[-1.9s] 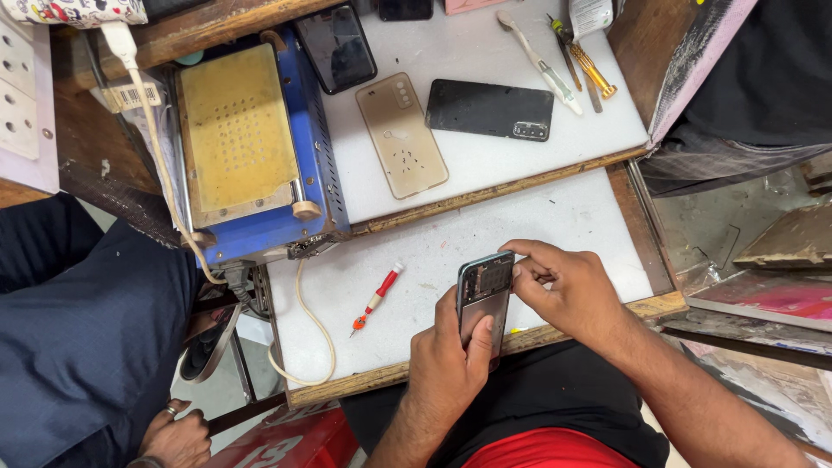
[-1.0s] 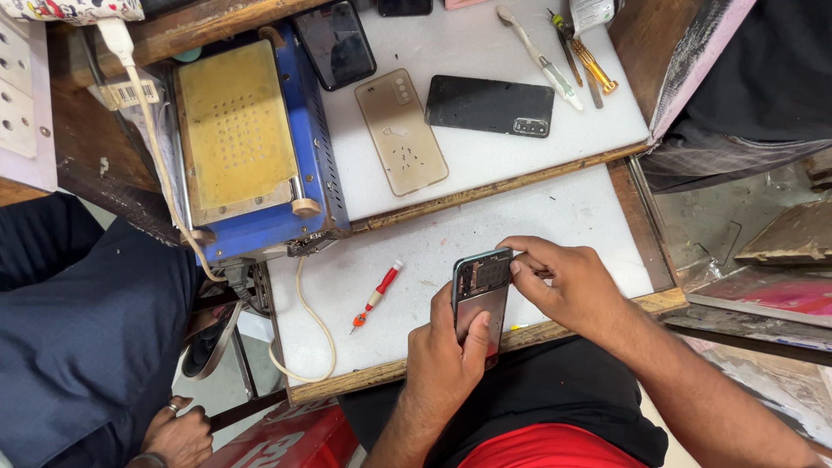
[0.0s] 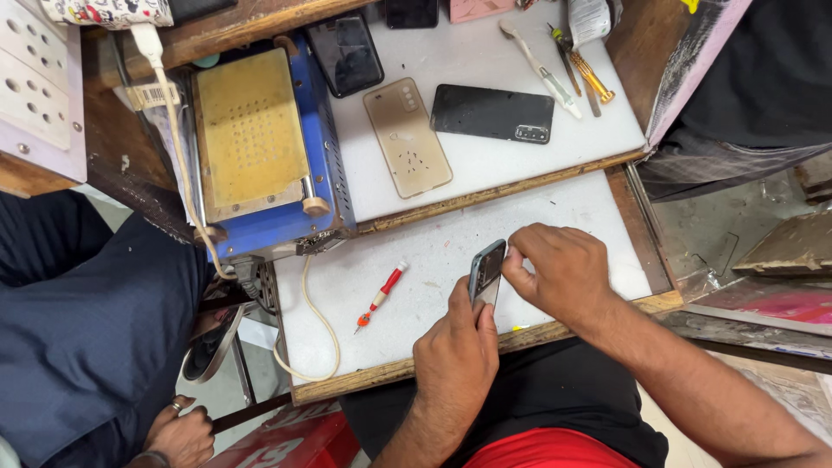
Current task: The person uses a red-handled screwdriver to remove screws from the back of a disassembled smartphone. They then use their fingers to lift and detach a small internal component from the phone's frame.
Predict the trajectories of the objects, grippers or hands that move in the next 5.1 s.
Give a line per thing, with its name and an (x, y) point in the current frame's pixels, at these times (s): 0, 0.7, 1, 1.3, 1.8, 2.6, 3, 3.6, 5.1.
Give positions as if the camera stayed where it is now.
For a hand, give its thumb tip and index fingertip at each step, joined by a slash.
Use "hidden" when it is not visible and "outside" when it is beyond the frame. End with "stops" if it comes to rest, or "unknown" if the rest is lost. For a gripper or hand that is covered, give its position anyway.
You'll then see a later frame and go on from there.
disassembled smartphone with teal frame: (485, 289) (474, 323) (477, 321) (477, 310) (476, 310) (473, 309) (465, 303) (441, 286) (398, 297)
left hand: (490, 311)/(464, 276) (476, 318)/(463, 279) (481, 320)/(468, 281) (479, 314)/(469, 276) (437, 294)/(491, 282) (448, 308)/(474, 277) (439, 297)/(468, 269) (398, 284)/(451, 255) (424, 324)/(389, 262)
right hand: (514, 243)/(518, 247) (514, 267)/(494, 257) (516, 252)/(514, 267) (529, 250)/(504, 258) (528, 254)/(509, 263) (522, 259)/(515, 242) (504, 252)/(521, 248) (499, 312)/(505, 297) (448, 326)/(447, 314)

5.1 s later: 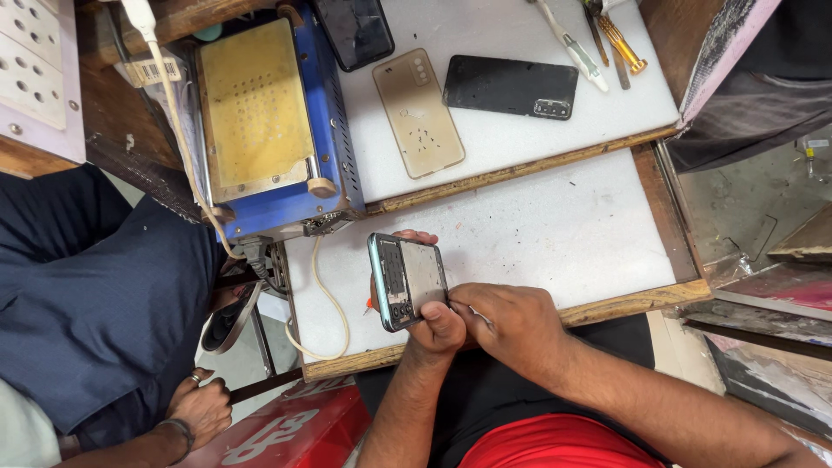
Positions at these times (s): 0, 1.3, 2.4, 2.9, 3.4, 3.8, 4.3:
disassembled smartphone with teal frame: (408, 279) (406, 275) (390, 262) (356, 259) (251, 71) (252, 65) (257, 73)
left hand: (433, 309)/(399, 244) (425, 314)/(392, 245) (403, 298)/(390, 228) (373, 287)/(342, 213) (292, 87)/(232, 66) (290, 87)/(235, 67) (297, 88)/(242, 67)
right hand: (460, 309)/(459, 297) (449, 320)/(452, 307) (441, 319)/(444, 308) (453, 271)/(452, 266) (470, 223)/(469, 223) (437, 201)/(432, 187) (402, 139)/(407, 131)

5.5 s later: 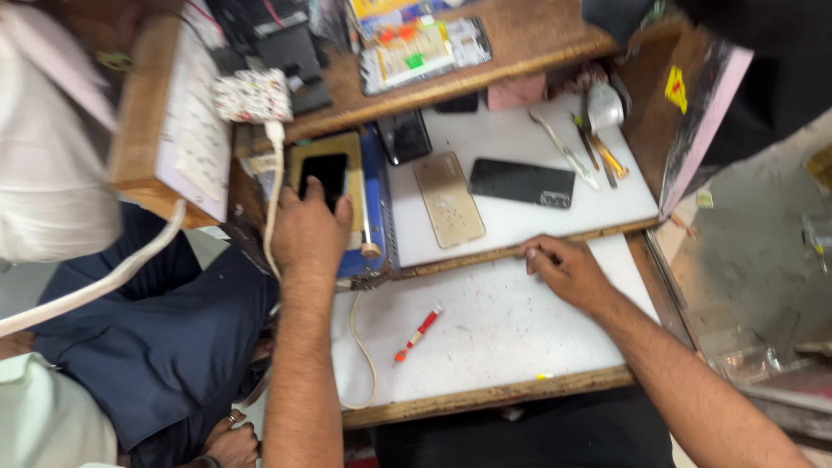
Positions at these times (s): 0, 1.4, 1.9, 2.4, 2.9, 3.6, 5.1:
left hand: (348, 202)/(312, 179) (352, 197)/(317, 180) (351, 201)/(316, 182) (345, 197)/(308, 179) (347, 200)/(309, 181) (346, 198)/(327, 162) (345, 193)/(327, 162)

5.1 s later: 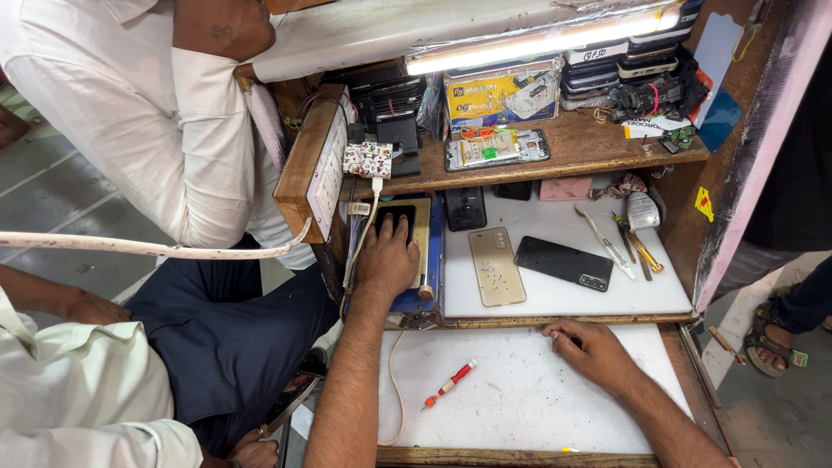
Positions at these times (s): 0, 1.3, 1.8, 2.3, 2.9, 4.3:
disassembled smartphone with teal frame: (394, 226) (396, 223) (396, 225) (427, 234) (530, 358) (540, 356)
left hand: (413, 243)/(402, 217) (408, 242)/(402, 216) (415, 242)/(404, 216) (432, 252)/(419, 227) (501, 354)/(525, 335) (518, 371)/(515, 342)
right hand: (557, 339)/(548, 336) (557, 337)/(549, 334) (558, 338)/(550, 335) (558, 337)/(549, 332) (559, 382)/(552, 334) (570, 373)/(561, 336)

